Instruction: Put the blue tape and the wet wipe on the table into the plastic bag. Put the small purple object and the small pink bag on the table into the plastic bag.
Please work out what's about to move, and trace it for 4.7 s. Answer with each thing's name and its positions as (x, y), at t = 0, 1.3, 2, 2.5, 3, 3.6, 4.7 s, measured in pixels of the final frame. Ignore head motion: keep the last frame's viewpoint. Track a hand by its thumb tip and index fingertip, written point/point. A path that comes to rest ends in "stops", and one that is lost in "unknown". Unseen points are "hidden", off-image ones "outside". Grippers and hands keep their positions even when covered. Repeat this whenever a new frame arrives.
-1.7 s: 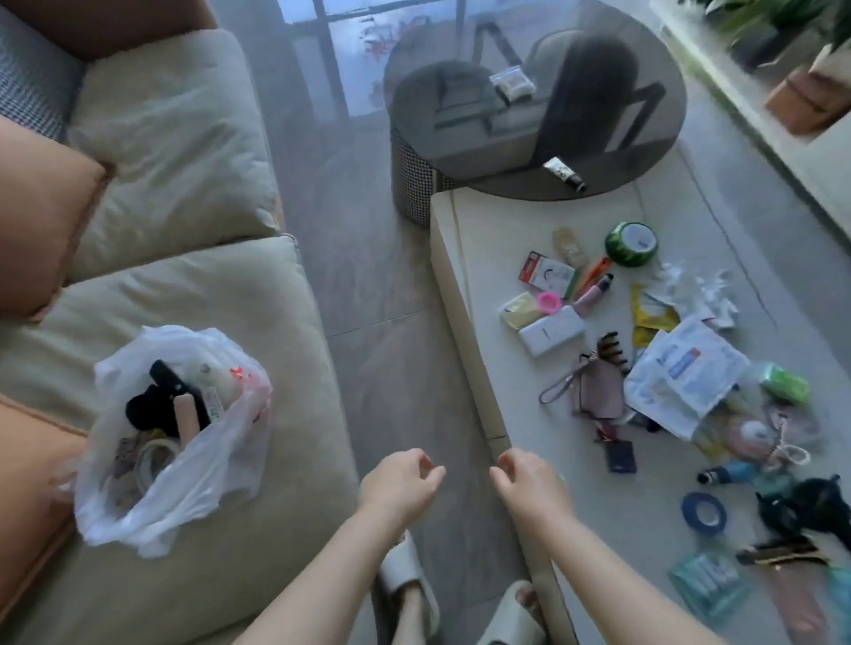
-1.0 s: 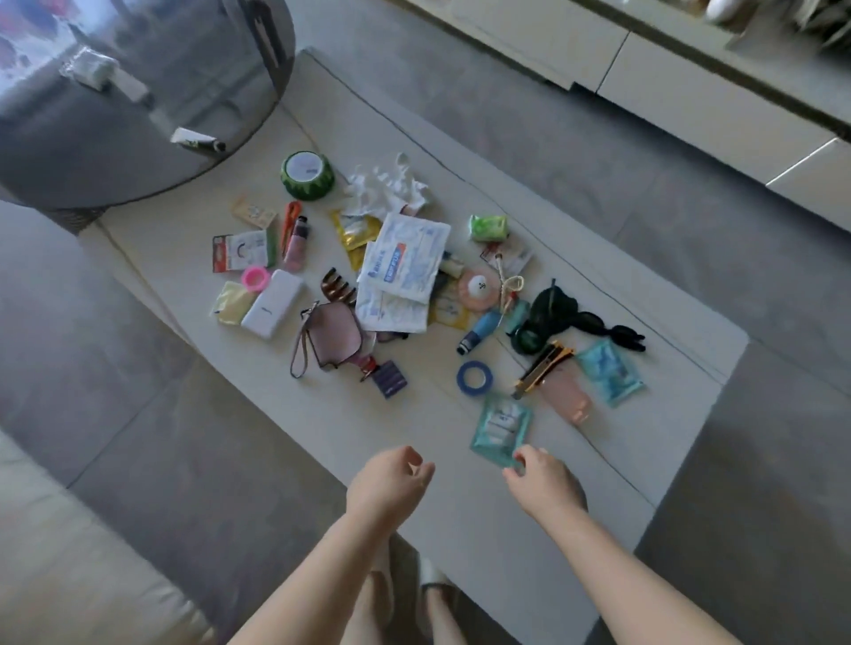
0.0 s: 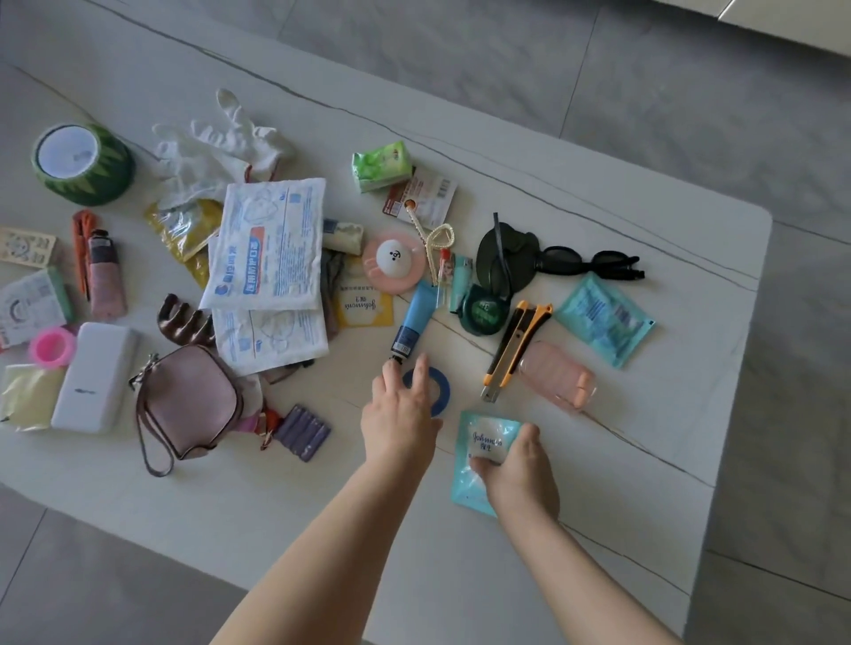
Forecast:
blue tape roll: (427, 391) (331, 525) outside hidden outside outside hidden
teal wet wipe packet: (484, 459) (490, 497) outside outside outside outside outside
translucent pink bottle: (557, 375) (452, 437) outside hidden hidden outside hidden
left hand: (439, 410)/(419, 346) (369, 523)/(315, 497) outside unknown
right hand: (478, 451)/(511, 441) (467, 502)/(471, 461) outside unknown

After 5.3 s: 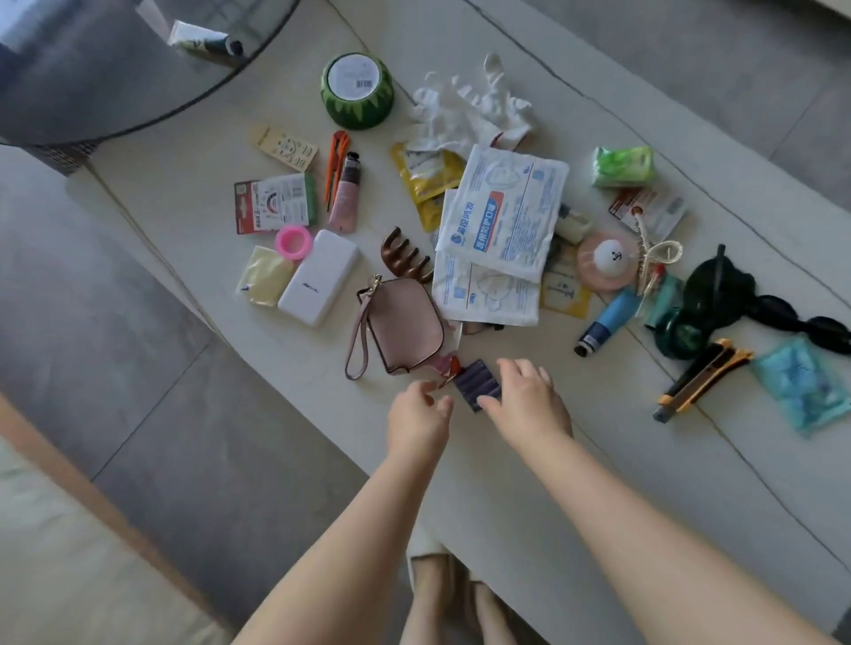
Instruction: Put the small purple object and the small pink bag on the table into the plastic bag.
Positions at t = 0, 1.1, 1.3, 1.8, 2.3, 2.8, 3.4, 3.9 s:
small purple ribbed object: (476, 384) (507, 364) (506, 358) (509, 394) (398, 447) hidden outside outside
small red trinket: (448, 371) (484, 380) (482, 373) (484, 407) (339, 480) hidden outside outside
small pink purse: (403, 323) (403, 323) (404, 322) (405, 334) (266, 408) outside outside outside
left hand: (445, 393)/(433, 382) (476, 372)/(468, 380) (369, 322)/(351, 307) (397, 341)/(377, 346) (227, 433)/(239, 456) unknown
right hand: (480, 388)/(500, 361) (482, 355)/(484, 344) (480, 355)/(479, 340) (481, 395)/(480, 379) (344, 458)/(341, 430) unknown

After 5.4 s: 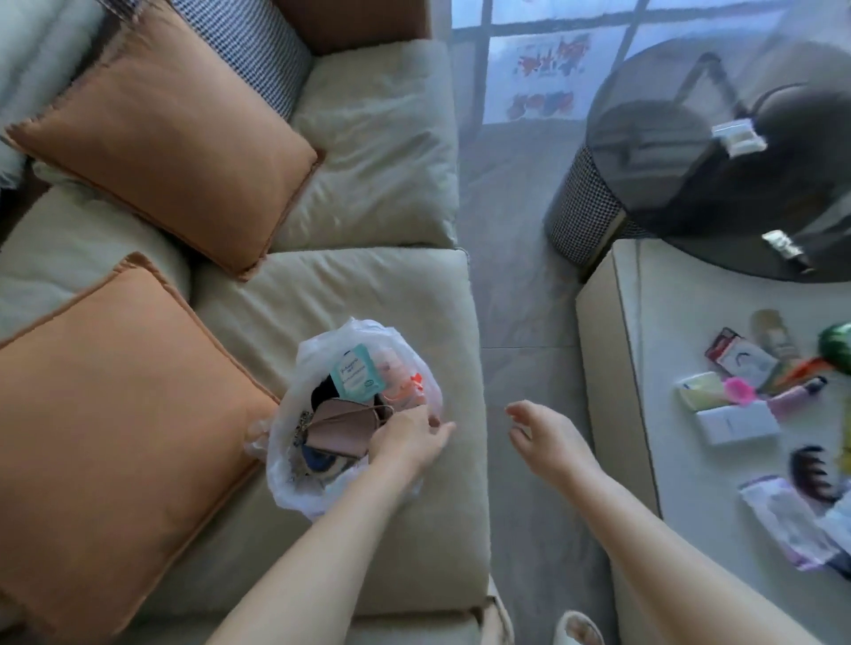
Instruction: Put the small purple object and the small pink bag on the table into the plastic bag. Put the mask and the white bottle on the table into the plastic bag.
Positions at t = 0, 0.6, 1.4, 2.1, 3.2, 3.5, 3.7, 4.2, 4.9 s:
white face mask packets: outside outside outside outside (849, 515) outside outside (793, 599) (277, 602)
small white bottle: outside outside outside outside outside outside outside outside (419, 495)
left hand: (451, 419)/(437, 424) (772, 583)/(736, 574) outside outside (839, 494)/(834, 481) outside outside (763, 584)/(734, 559) (217, 620)/(236, 578)
right hand: (511, 424)/(506, 408) outside outside outside outside outside outside outside (410, 531)/(419, 500)

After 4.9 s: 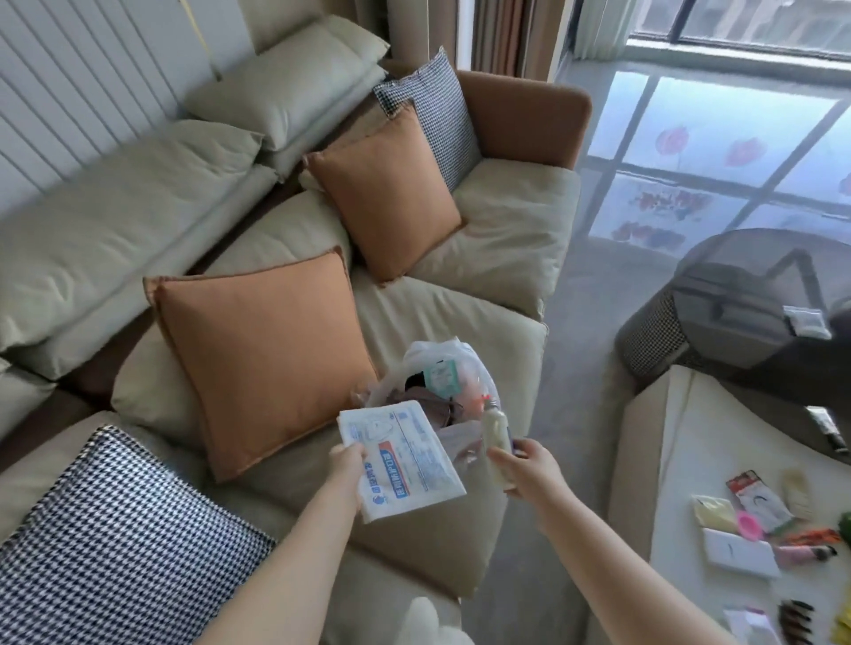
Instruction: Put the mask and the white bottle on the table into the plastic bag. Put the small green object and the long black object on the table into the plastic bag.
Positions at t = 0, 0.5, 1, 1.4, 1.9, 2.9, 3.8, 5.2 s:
white face mask packets: (400, 459) (404, 403) (437, 400) stops
small white bottle: (497, 439) (470, 381) (467, 370) (468, 375) (483, 388) (483, 388) hidden hidden
left hand: (366, 453)/(372, 443) (379, 400)/(385, 390) (417, 392)/(408, 387) (420, 391)/(383, 389) (378, 352)/(381, 351) (567, 498)/(556, 490) outside outside
right hand: (490, 451)/(495, 443) (466, 389)/(469, 398) (471, 376)/(470, 368) (471, 372)/(478, 365) (497, 363)/(500, 349) (608, 526)/(620, 516) outside outside

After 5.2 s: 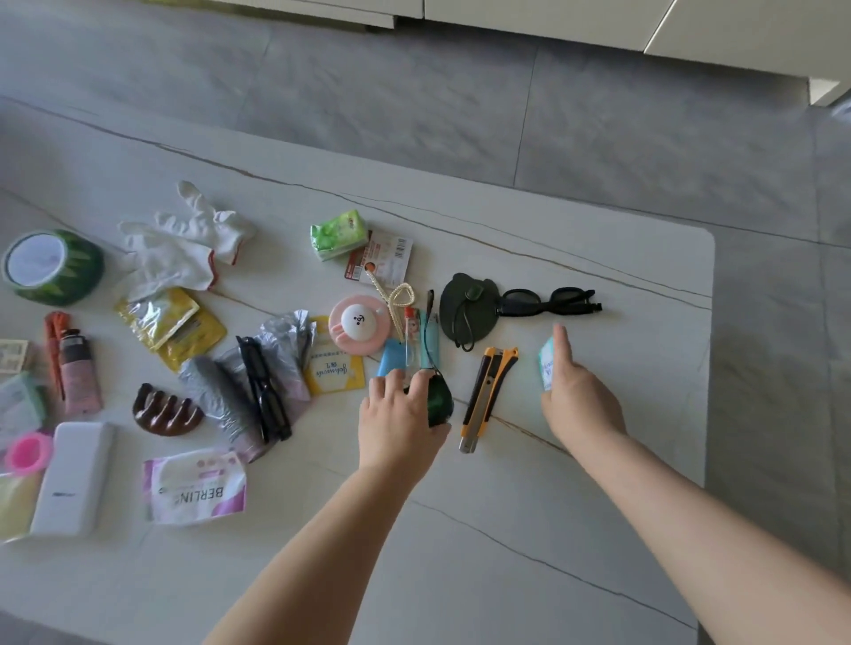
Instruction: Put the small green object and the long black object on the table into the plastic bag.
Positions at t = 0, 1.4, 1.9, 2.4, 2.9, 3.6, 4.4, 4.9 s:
small round green object: (436, 399) (378, 478) outside hidden hidden hidden outside outside
blue tube with dark cap: (394, 359) (340, 441) outside hidden hidden hidden outside outside
black and yellow utility knives: (487, 396) (472, 460) outside hidden hidden hidden outside outside
teal wet wipe packet: (548, 363) (475, 420) outside hidden hidden hidden outside outside
left hand: (447, 414)/(426, 359) (408, 498)/(374, 440) outside unknown
right hand: (561, 389)/(561, 322) (474, 482)/(476, 443) outside unknown

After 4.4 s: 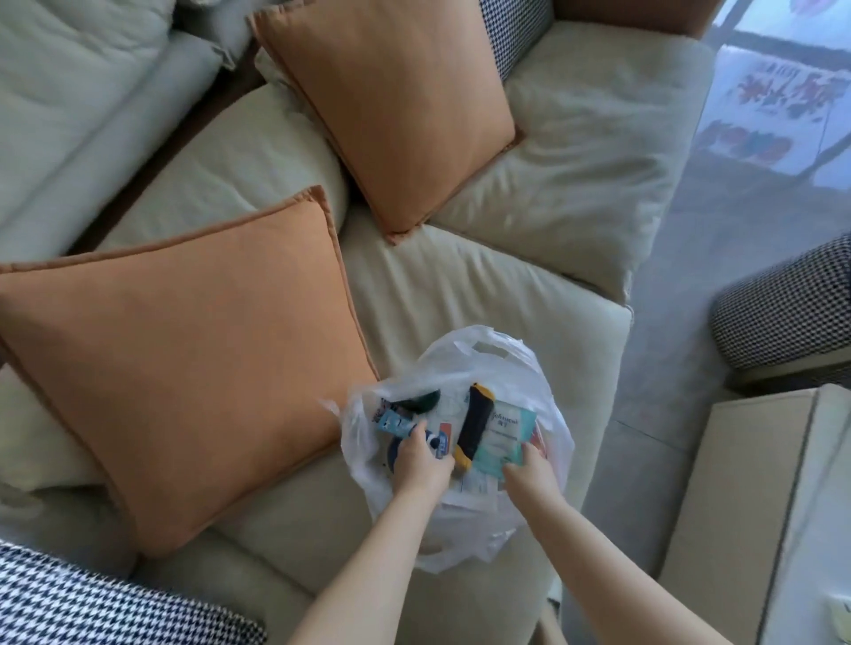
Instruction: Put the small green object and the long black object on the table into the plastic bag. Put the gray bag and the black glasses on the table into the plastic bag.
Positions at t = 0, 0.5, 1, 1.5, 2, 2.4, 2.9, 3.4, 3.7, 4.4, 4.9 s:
gray bag roll: outside outside outside outside outside outside outside outside outside outside (407, 606)
black-framed glasses: outside outside outside outside outside outside outside outside outside outside (575, 598)
left hand: (447, 452)/(424, 416) (562, 498)/(554, 486) outside outside outside outside outside outside outside outside (437, 580)/(424, 570)
right hand: (513, 470)/(507, 452) (601, 516)/(601, 504) outside outside outside outside outside outside outside outside outside/(591, 621)

